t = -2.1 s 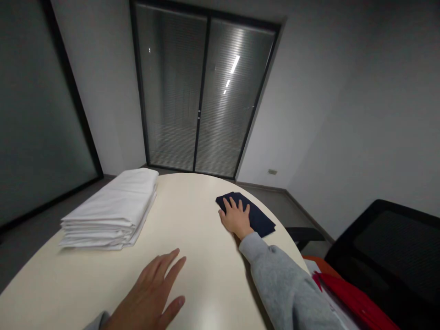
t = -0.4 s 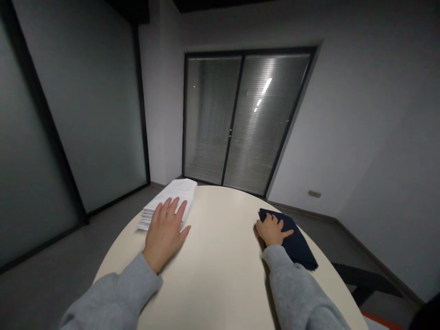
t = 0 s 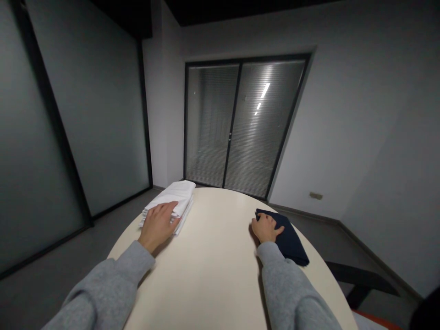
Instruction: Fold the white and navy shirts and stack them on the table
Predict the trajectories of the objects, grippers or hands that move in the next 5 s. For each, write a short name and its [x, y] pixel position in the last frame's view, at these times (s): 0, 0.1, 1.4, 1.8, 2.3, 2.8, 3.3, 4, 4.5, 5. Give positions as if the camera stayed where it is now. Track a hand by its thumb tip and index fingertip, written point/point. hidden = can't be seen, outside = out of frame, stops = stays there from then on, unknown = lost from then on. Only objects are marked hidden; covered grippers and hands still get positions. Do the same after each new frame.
white collared shirt: [173, 197] [173, 197] [227, 271] [219, 261] [225, 261] [225, 250] [222, 246] [217, 240] [218, 244] [218, 240]
left hand: [177, 216]/[178, 203] [176, 209]/[177, 200] [201, 268]/[219, 255] [224, 219]/[231, 209] [226, 257]/[231, 244] [223, 260]/[234, 241] [227, 266]/[235, 252] [227, 263]/[236, 246] unknown

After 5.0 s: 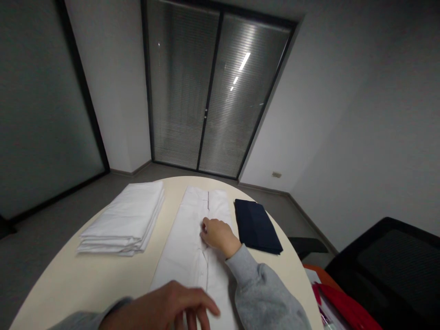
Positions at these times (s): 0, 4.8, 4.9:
white collared shirt: [198, 258] [199, 288] [203, 284]
left hand: outside/[213, 327] outside outside/[205, 327]
right hand: [204, 233]/[204, 227] [225, 251]/[218, 243] [228, 252]/[219, 249]

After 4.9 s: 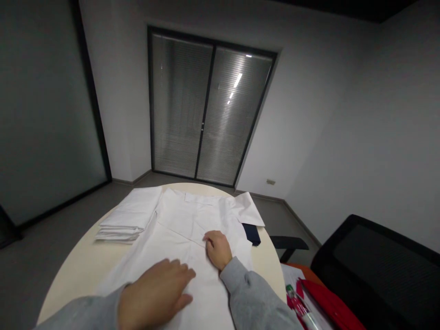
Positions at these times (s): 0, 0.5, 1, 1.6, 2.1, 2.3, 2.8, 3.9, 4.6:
white collared shirt: [190, 258] [199, 257] [188, 247] [207, 232] [206, 229] stops
left hand: [184, 294]/[189, 282] [203, 233]/[206, 231] [138, 162]/[137, 157] [209, 203]/[209, 196] [205, 193]/[202, 187] [201, 194]/[201, 189] [202, 197]/[201, 195] stops
right hand: [212, 238]/[206, 236] [221, 237]/[216, 240] [205, 250]/[198, 250] [204, 250]/[199, 246] [203, 250]/[197, 244] [203, 249]/[197, 243] [202, 247]/[197, 241] [202, 251]/[197, 243] [201, 253]/[196, 244]

